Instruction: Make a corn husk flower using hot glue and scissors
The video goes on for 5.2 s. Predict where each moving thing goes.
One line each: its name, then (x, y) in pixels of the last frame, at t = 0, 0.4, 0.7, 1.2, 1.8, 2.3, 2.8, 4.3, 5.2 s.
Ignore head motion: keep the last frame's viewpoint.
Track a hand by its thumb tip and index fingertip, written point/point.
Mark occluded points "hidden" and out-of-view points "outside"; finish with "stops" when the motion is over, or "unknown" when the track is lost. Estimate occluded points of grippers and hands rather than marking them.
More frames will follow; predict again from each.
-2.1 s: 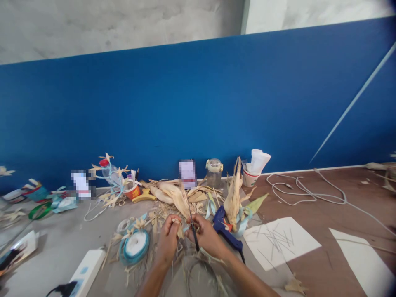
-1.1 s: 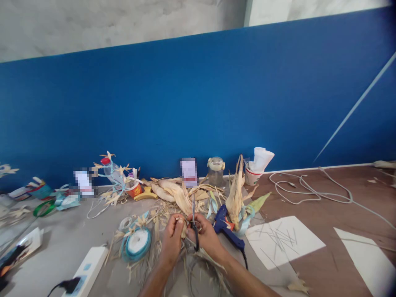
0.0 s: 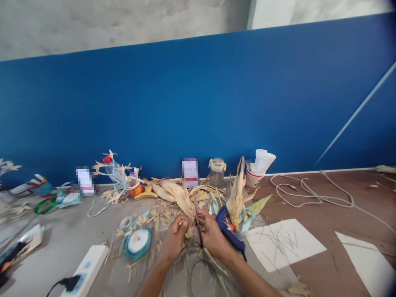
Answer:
black-handled scissors: (198, 223) (193, 234) (190, 236) (190, 235) (190, 235) (202, 220) (200, 222) (199, 223) (190, 232)
small corn husk flower piece: (184, 224) (174, 222) (167, 220) (169, 219) (169, 219) (173, 220) (183, 228) hidden (175, 218)
thin corn husk strip: (212, 260) (209, 265) (208, 268) (208, 270) (209, 271) (209, 249) (208, 251) (212, 260) (204, 273)
right hand: (188, 231)/(191, 216) (185, 239)/(184, 229) (186, 244)/(183, 234) (186, 245)/(184, 238) (186, 242)/(185, 239) (189, 224)/(191, 220) (187, 228)/(192, 217) (194, 226)/(191, 214) (189, 238)/(189, 228)

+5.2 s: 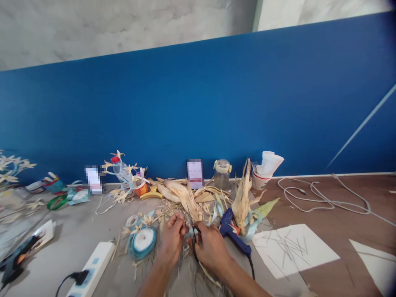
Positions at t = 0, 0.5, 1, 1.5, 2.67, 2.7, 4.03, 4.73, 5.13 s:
black-handled scissors: (194, 233) (194, 232) (195, 233) (195, 234) (196, 238) (196, 238) (198, 238) (196, 239) (207, 224)
small corn husk flower piece: (180, 218) (180, 217) (181, 216) (179, 216) (174, 214) (174, 214) (172, 214) (172, 213) (181, 218)
thin corn husk strip: (209, 275) (208, 274) (210, 274) (212, 272) (216, 272) (216, 272) (219, 272) (218, 271) (215, 249)
left hand: (185, 214)/(183, 222) (187, 217)/(184, 222) (186, 217)/(183, 221) (183, 215)/(180, 216) (178, 212)/(175, 213) (178, 212)/(175, 213) (175, 210)/(174, 210) (173, 209)/(173, 210) (184, 215)/(185, 216)
right hand: (194, 239)/(193, 229) (194, 240)/(194, 230) (193, 239)/(193, 232) (192, 241)/(193, 233) (194, 243)/(194, 245) (194, 243)/(194, 245) (198, 246)/(197, 248) (198, 247)/(198, 250) (194, 228)/(197, 217)

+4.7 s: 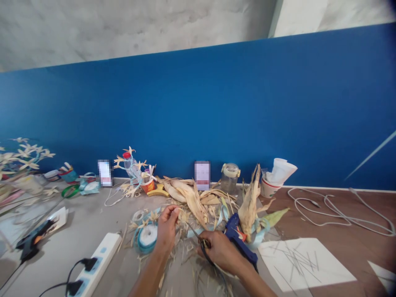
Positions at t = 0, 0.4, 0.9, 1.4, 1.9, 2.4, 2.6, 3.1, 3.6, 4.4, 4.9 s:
black-handled scissors: (200, 240) (212, 226) (209, 226) (210, 223) (219, 220) (211, 225) (216, 222) (211, 227) (209, 227) (210, 227) (200, 230)
small corn husk flower piece: (178, 212) (187, 217) (199, 222) (202, 226) (198, 225) (201, 231) (201, 233) (196, 224) (197, 223) (200, 224) (192, 221)
thin corn husk strip: (222, 275) (220, 253) (220, 267) (220, 270) (220, 252) (223, 263) (222, 255) (223, 258) (219, 254) (221, 268) (212, 274)
left hand: (179, 208)/(179, 209) (190, 215)/(190, 216) (202, 224)/(200, 221) (206, 230)/(201, 224) (203, 225)/(198, 229) (207, 234)/(203, 237) (207, 234)/(202, 237) (200, 222)/(196, 227) (197, 219)/(196, 223) (204, 225)/(201, 230) (194, 220)/(190, 224)
right hand: (202, 248)/(202, 251) (200, 229)/(202, 218) (202, 229)/(201, 217) (215, 232)/(208, 214) (211, 219)/(212, 208) (206, 229)/(203, 216) (209, 224)/(206, 213) (201, 229)/(202, 222) (198, 231)/(201, 222) (201, 228)/(203, 220) (206, 240)/(200, 225)

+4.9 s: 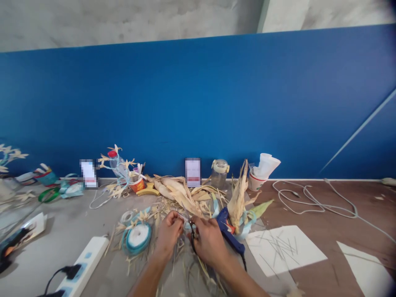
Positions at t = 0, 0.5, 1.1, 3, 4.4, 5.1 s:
black-handled scissors: (191, 227) (194, 222) (193, 224) (200, 223) (199, 224) (192, 239)
small corn husk flower piece: (183, 219) (183, 217) (182, 216) (181, 216) (184, 219) (174, 215)
thin corn husk strip: (203, 268) (205, 263) (204, 264) (212, 258) (211, 263) (213, 260)
left hand: (184, 218)/(181, 221) (187, 216)/(183, 222) (185, 216)/(181, 221) (183, 217)/(183, 219) (187, 215)/(185, 222) (172, 217)/(175, 216)
right hand: (197, 236)/(190, 222) (202, 234)/(195, 225) (200, 235)/(193, 224) (190, 226)/(192, 213) (192, 228)/(191, 217) (184, 250)/(183, 244)

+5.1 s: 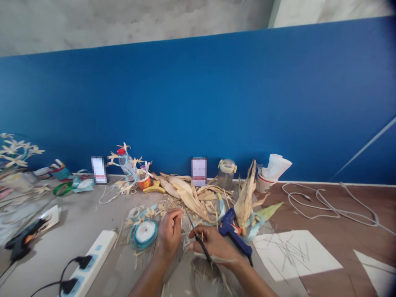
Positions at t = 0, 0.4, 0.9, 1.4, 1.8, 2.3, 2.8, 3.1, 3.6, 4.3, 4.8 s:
black-handled scissors: (198, 238) (198, 238) (198, 237) (199, 237) (198, 237) (198, 237) (199, 236) (204, 226) (211, 220) stops
small corn husk flower piece: (180, 213) (181, 213) (181, 212) (180, 212) (180, 213) (180, 212) (180, 212) (179, 214) (195, 220) (200, 226) (187, 214)
thin corn husk strip: (219, 260) (219, 259) (219, 259) (216, 256) (214, 255) (214, 255) (216, 257) (216, 250) (217, 257) (214, 238) (214, 245)
left hand: (178, 215)/(181, 214) (179, 216)/(182, 215) (179, 215)/(182, 214) (179, 215)/(182, 214) (179, 216)/(182, 215) (179, 216)/(182, 215) (179, 214)/(182, 213) (182, 212)/(184, 213) (198, 220)/(197, 223) (200, 226)/(198, 229) (190, 212)/(188, 216)
right hand: (189, 248)/(189, 242) (187, 250)/(190, 246) (188, 248)/(190, 248) (188, 246)/(192, 247) (187, 248)/(191, 250) (188, 245)/(191, 249) (188, 244)/(193, 248) (192, 230)/(195, 227) (200, 220)/(203, 211) (201, 218)/(202, 213) (211, 222)/(213, 214)

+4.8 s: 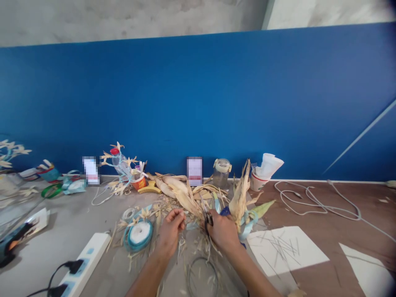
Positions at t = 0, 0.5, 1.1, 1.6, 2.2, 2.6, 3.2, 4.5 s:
black-handled scissors: (207, 219) (207, 219) (204, 215) (198, 203) stops
small corn husk flower piece: (183, 214) (178, 213) (179, 213) (179, 214) (183, 216) (183, 215) (190, 217) (191, 217)
thin corn husk strip: (210, 244) (210, 242) (209, 242) (210, 232) (206, 238) stops
left hand: (185, 212)/(184, 216) (179, 210)/(177, 211) (182, 211)/(180, 212) (183, 211)/(180, 213) (187, 213)/(184, 217) (187, 213)/(184, 217) (191, 217)/(189, 220) (192, 220)/(187, 225)
right hand: (206, 221)/(208, 213) (207, 224)/(209, 203) (204, 221)/(206, 201) (207, 210)/(210, 203) (205, 212)/(202, 229) (214, 205)/(210, 203) (194, 224)/(192, 218) (197, 217)/(198, 221)

